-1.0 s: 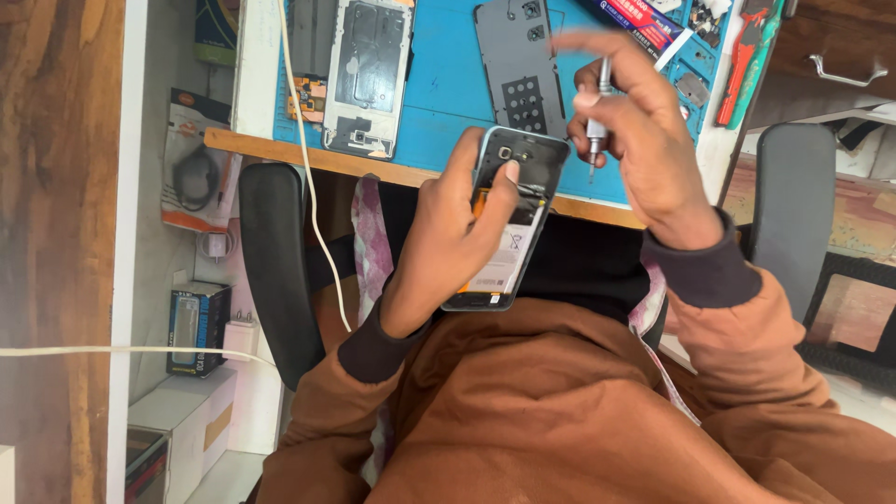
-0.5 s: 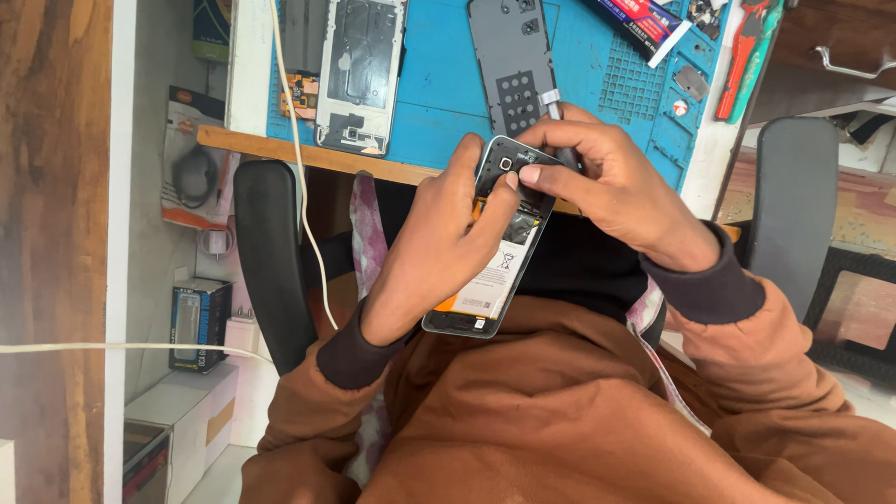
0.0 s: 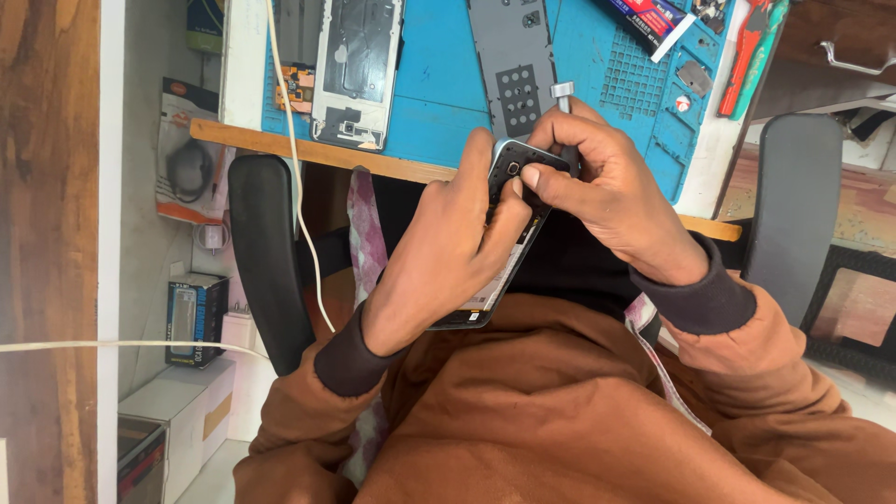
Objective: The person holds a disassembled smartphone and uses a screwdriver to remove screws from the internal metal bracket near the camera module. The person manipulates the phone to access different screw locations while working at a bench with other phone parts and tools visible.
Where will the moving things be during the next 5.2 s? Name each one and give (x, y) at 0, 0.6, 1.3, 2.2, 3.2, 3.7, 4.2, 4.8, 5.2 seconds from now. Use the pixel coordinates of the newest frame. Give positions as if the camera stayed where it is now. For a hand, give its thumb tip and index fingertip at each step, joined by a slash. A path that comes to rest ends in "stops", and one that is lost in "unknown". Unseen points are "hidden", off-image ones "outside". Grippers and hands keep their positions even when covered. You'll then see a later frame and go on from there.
opened smartphone with exposed battery: (501, 241) (498, 235) (492, 203) stops
silver precision screwdriver: (564, 106) (598, 135) (592, 89) (574, 91) (574, 94) (575, 93) (542, 103) (542, 99) (535, 100)
left hand: (521, 192)/(495, 160) (508, 170)/(498, 161) (519, 152)/(504, 113) (511, 146)/(499, 109) (512, 142)/(494, 101) (511, 141)/(494, 99) (511, 144)/(494, 103) (513, 148)/(497, 105) (513, 148)/(498, 114)
right hand: (527, 176)/(534, 172) (576, 135)/(549, 124) (598, 86)/(653, 13) (572, 92)/(629, 26) (570, 96)/(633, 31) (570, 97)/(630, 31) (544, 109)/(566, 33) (538, 109)/(545, 35) (536, 105)/(527, 34)

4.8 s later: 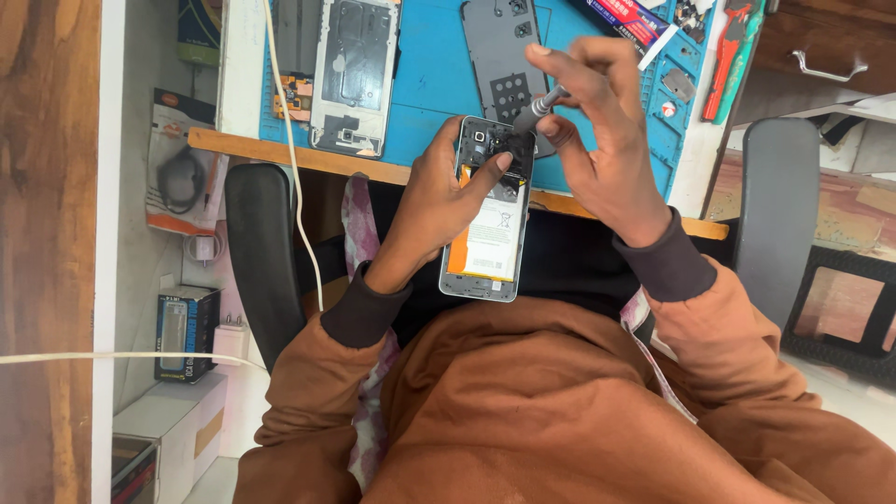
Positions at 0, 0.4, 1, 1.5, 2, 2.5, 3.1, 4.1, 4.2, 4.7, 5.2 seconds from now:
opened smartphone with exposed battery: (489, 209) (488, 209) (490, 210) (487, 210) (488, 212) (488, 213) (480, 208) (424, 73) (421, 84) (423, 114) (444, 124)
silver precision screwdriver: (536, 111) (529, 112) (525, 107) (521, 113) (522, 108) (538, 105) (580, 70) (574, 72) (578, 70) (563, 76) (564, 82)
left hand: (508, 157)/(491, 116) (508, 157)/(493, 124) (508, 157)/(489, 121) (505, 159)/(484, 131) (505, 159)/(487, 130) (506, 160)/(488, 125) (498, 147)/(487, 124) (421, 76)/(410, 11) (422, 74)/(412, 19) (449, 100)/(369, 9) (457, 110)/(414, 42)
right hand: (532, 120)/(538, 49) (530, 116)/(522, 49) (531, 117)/(518, 49) (526, 115)/(510, 62) (530, 118)/(514, 65) (548, 109)/(538, 39) (576, 82)/outside (567, 88)/(617, 5) (567, 84)/(622, 4) (553, 85)/(605, 8) (557, 93)/(601, 16)

